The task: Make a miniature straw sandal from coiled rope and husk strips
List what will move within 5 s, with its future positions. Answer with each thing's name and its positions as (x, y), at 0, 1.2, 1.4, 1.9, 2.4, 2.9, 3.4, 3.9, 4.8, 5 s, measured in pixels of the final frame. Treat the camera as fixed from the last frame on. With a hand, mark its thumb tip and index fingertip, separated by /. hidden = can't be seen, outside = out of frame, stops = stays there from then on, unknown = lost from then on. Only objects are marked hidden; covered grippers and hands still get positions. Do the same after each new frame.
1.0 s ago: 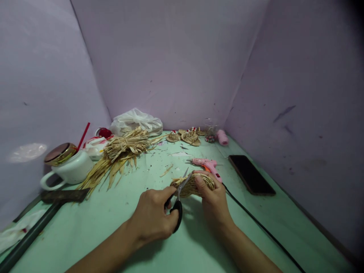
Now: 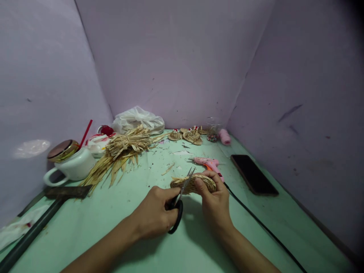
black-handled scissors: (180, 197) (179, 197) (180, 196) (180, 197) (180, 195) (142, 176) (122, 180) stops
coiled straw sandal sole: (193, 185) (193, 187) (194, 186) (193, 188) (196, 186) (183, 188) (176, 185) (174, 191) (165, 176) (165, 176)
left hand: (179, 210)/(182, 215) (178, 208)/(184, 205) (179, 209)/(186, 205) (178, 212)/(184, 210) (181, 209)/(185, 203) (140, 177)/(138, 179) (162, 188)/(165, 193) (161, 193)/(164, 197) (153, 180)/(157, 182) (152, 181)/(156, 182)
right hand: (196, 179)/(199, 178) (196, 182)/(198, 181) (196, 181)/(199, 180) (194, 182)/(197, 182) (195, 179)/(198, 179) (195, 172)/(195, 172) (185, 186)/(184, 176) (186, 193)/(178, 193) (209, 172)/(211, 176) (211, 179)/(208, 175)

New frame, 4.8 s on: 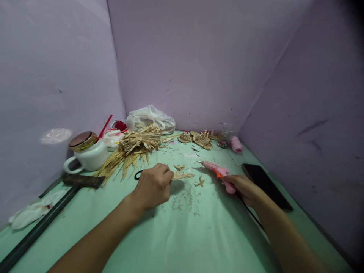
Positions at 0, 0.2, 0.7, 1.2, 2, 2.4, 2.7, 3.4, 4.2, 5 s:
coiled straw sandal sole: (178, 176) (177, 176) (176, 178) (176, 179) (177, 180) (180, 185) (181, 186) (183, 190) (190, 197) (193, 194)
pink hot glue gun: (220, 173) (224, 174) (225, 182) (222, 183) (228, 182) (225, 184) (223, 185) (224, 168) (220, 170) (220, 170)
left hand: (166, 179)/(170, 182) (165, 179)/(168, 181) (165, 180)/(167, 183) (165, 182)/(167, 184) (171, 182)/(168, 186) (175, 187)/(173, 190) (176, 187)/(174, 189) (174, 192)/(173, 194) (183, 183)/(182, 191) (182, 197)/(184, 196)
right hand: (220, 178)/(222, 183) (224, 185)/(221, 181) (224, 196)/(218, 183) (223, 198)/(216, 187) (225, 195)/(221, 189) (223, 197)/(220, 193) (222, 198)/(220, 199) (222, 176)/(222, 175) (206, 194)/(199, 189) (200, 201)/(200, 202)

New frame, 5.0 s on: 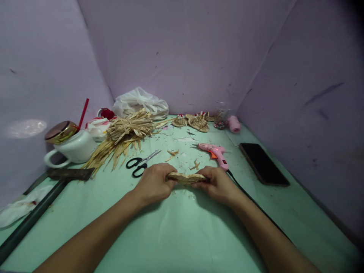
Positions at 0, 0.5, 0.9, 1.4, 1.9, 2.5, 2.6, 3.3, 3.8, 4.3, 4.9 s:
coiled straw sandal sole: (187, 178) (187, 179) (188, 180) (197, 182) (189, 179) (185, 166) stops
left hand: (175, 181)/(177, 180) (176, 183)/(178, 184) (174, 183)/(178, 184) (181, 185)/(183, 187) (168, 177)/(181, 169) (185, 173)/(185, 175) (188, 176)/(186, 180) stops
right hand: (195, 184)/(195, 184) (195, 184)/(199, 185) (196, 184)/(199, 185) (205, 187)/(207, 188) (208, 165)/(201, 175) (195, 176)/(196, 172) (194, 178)/(195, 173) (191, 184)/(195, 178) (191, 183)/(195, 178) (190, 179)/(193, 178) (193, 175)/(192, 175)

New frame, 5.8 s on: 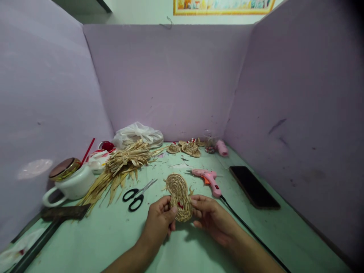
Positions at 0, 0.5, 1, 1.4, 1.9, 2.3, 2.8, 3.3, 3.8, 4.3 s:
coiled straw sandal sole: (179, 197) (182, 200) (179, 204) (187, 205) (188, 204) (188, 205) (188, 205) (187, 208) (186, 212) (185, 215)
left hand: (181, 205)/(179, 206) (182, 209)/(179, 213) (177, 214)/(188, 207) (173, 200)/(178, 206) (177, 203)/(176, 205) (176, 206)/(175, 209) (176, 206)/(175, 210) (167, 192)/(165, 197) (161, 189)/(153, 202) (178, 202)/(173, 216)
right hand: (189, 201)/(188, 201) (192, 205)/(192, 203) (192, 203)/(189, 187) (192, 201)/(192, 195) (190, 202)/(192, 196) (190, 206)/(193, 200) (191, 208)/(194, 201) (192, 201)/(190, 196) (188, 203)/(188, 198) (190, 201)/(189, 194)

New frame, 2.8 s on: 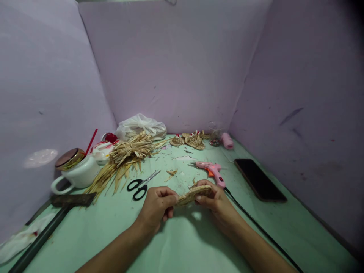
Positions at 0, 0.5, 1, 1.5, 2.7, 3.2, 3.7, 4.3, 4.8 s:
coiled straw sandal sole: (192, 196) (191, 198) (189, 202) (188, 205) stops
left hand: (179, 197)/(179, 200) (170, 183)/(168, 188) (165, 179)/(157, 192) (182, 192)/(177, 205) (172, 186)/(183, 206) (176, 187)/(192, 208) (172, 184)/(186, 189) (185, 206)/(187, 193) (193, 217)/(196, 193)
right hand: (195, 198)/(198, 192) (196, 192)/(194, 187) (192, 194)/(192, 189) (195, 191)/(193, 185) (191, 205)/(186, 201) (201, 201)/(202, 209) (202, 193)/(202, 205) (197, 204)/(196, 208) (200, 194)/(198, 197)

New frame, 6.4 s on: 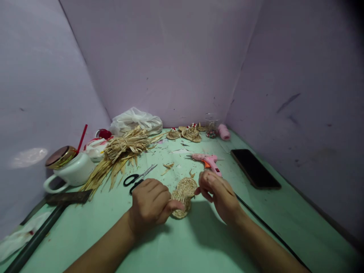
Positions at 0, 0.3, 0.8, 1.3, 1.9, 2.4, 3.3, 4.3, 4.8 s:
coiled straw sandal sole: (184, 197) (184, 197) (184, 197) (184, 197) (184, 197) (184, 197) (184, 197) (139, 156) (144, 158)
left hand: (179, 203)/(169, 204) (179, 204)/(170, 204) (180, 200)/(172, 203) (177, 199)/(172, 202) (182, 204)/(179, 209) (178, 188)/(174, 204) (179, 206)/(174, 196) (141, 159)/(133, 159) (145, 161)/(137, 161)
right hand: (204, 177)/(206, 194) (184, 204)/(181, 205) (187, 201)/(189, 205) (211, 179)/(209, 194) (189, 207)/(188, 211) (197, 182)/(196, 188) (207, 174)/(204, 172) (214, 164)/(214, 162) (202, 169)/(203, 168)

